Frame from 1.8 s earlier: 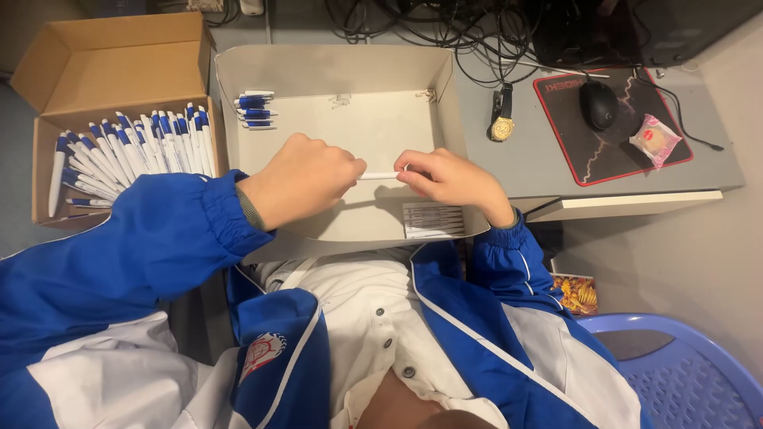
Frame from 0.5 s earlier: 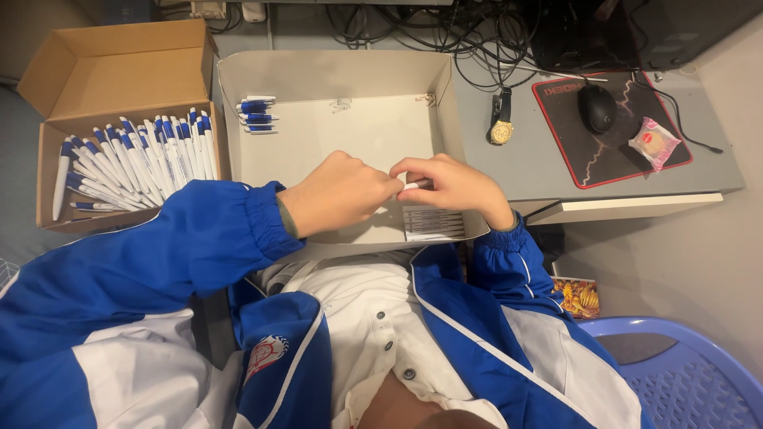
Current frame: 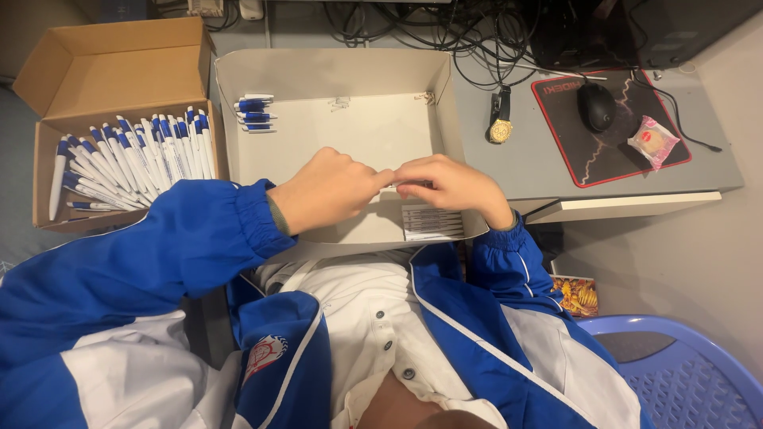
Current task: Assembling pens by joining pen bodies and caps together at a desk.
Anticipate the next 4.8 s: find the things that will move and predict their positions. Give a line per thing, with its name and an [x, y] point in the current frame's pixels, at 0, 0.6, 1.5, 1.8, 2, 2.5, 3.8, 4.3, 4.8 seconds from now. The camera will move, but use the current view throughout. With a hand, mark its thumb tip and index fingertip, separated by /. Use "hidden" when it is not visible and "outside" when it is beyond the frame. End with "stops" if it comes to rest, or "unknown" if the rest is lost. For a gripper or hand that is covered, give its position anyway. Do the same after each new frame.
thin pen ink refill: [386, 188] [380, 192] [370, 194] [363, 195] [354, 200] [305, 218] hidden hidden hidden
left hand: [368, 185]/[383, 177] [349, 192]/[354, 191] [333, 197]/[339, 191] [326, 199]/[330, 194] [316, 201]/[317, 199] [272, 201]/[275, 201] [271, 217]/[276, 218] [330, 203]/[328, 203] [316, 235]/[306, 232]
right hand: [401, 186]/[388, 190] [397, 186]/[392, 191] [399, 185]/[393, 192] [400, 185]/[396, 193] [400, 185]/[395, 193] [399, 185]/[394, 193] [398, 185]/[389, 187] [402, 180]/[385, 175] [405, 180]/[378, 169]

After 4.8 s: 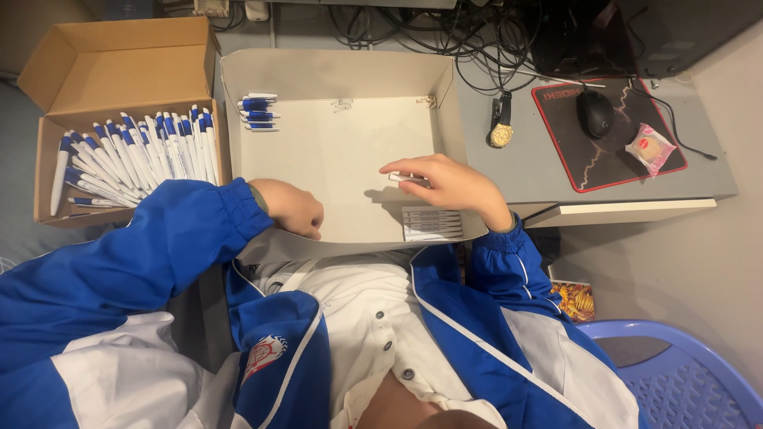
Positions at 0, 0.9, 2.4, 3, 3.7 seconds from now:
left hand: [316, 236]/[306, 232] [341, 214]/[337, 210] [367, 198]/[370, 200] [347, 170]/[352, 170] [316, 100]/[326, 107]
right hand: [406, 182]/[380, 170] [395, 189]/[384, 187] [398, 193]/[390, 186] [401, 192]/[393, 189] [407, 189]/[400, 188]

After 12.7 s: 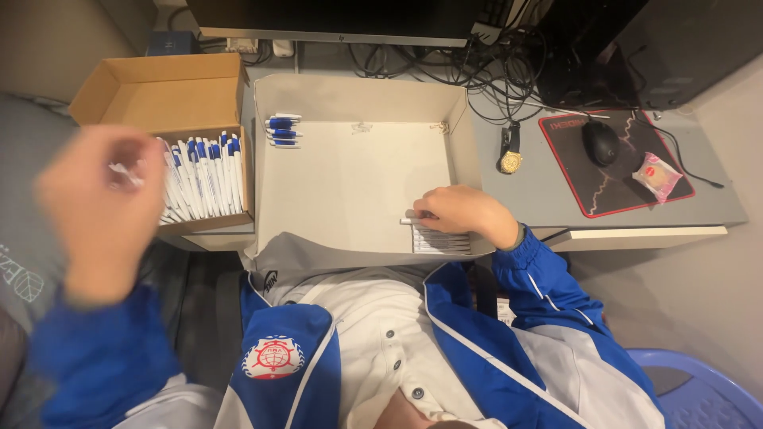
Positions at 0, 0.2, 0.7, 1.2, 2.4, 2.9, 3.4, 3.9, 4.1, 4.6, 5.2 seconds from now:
white pen with blue cap: hidden hidden hidden hidden hidden hidden [222, 173] [224, 169] [204, 152] [241, 114] [337, 194]
left hand: [133, 149]/[142, 148] [209, 166]/[206, 172] [235, 176]/[222, 179] [234, 179]/[228, 190] [232, 161]/[217, 146] [228, 154]/[224, 141] [231, 154]/[227, 144] [224, 149]/[213, 135] [199, 126]/[186, 109] [222, 123]/[205, 121] [320, 203]/[309, 194]
right hand: [424, 220]/[427, 221] [423, 220]/[427, 221] [421, 220]/[418, 218] [420, 219]/[419, 218] [419, 221]/[418, 220] [418, 222]/[418, 221] [419, 222]/[417, 221] [419, 221]/[419, 221] [420, 220]/[421, 220] [427, 215]/[426, 213] [418, 234]/[406, 229]

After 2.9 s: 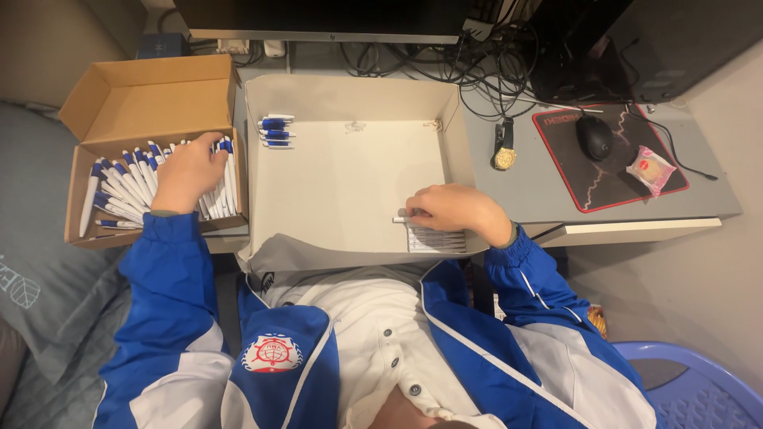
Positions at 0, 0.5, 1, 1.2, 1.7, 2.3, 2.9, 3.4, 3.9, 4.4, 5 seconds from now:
white pen with blue cap: hidden [216, 172] [218, 168] [197, 152] [231, 112] [331, 192] [340, 197] [360, 200] [363, 207] stops
left hand: [221, 154]/[217, 141] [224, 153]/[221, 143] [217, 148]/[206, 134] [190, 126]/[177, 108] [212, 122]/[195, 120] [314, 201]/[303, 192] [311, 202]/[324, 193] [325, 211]/[337, 197] [330, 217]/[340, 204] [325, 216]/[327, 201] [326, 213]/[331, 208]
right hand: [413, 218]/[413, 217] [414, 218]/[413, 217] [415, 217]/[414, 217] [415, 216]/[416, 216] [423, 211]/[421, 209] [413, 230]/[401, 226] [411, 212]/[405, 207] [406, 214]/[397, 210] [403, 209]/[396, 215] [408, 201]/[408, 215] [405, 208]/[415, 215]

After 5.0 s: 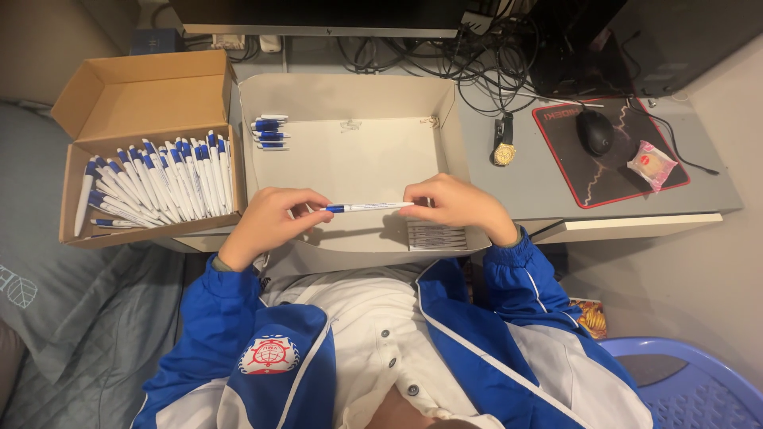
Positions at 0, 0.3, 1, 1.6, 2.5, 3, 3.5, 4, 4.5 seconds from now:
left hand: [324, 213]/[330, 209] [328, 218]/[335, 204] [329, 213]/[337, 209] [327, 212]/[339, 204] [331, 213]/[338, 194] [328, 212]/[336, 203] [327, 211]/[335, 205] [328, 208]/[336, 211] [330, 207]/[336, 215]
right hand: [404, 208]/[414, 215] [405, 204]/[406, 214] [405, 199]/[414, 215] [403, 197]/[424, 212] [404, 195]/[419, 211] [406, 198]/[406, 211] [407, 202]/[403, 210] [403, 205]/[400, 207] [404, 204]/[398, 201]

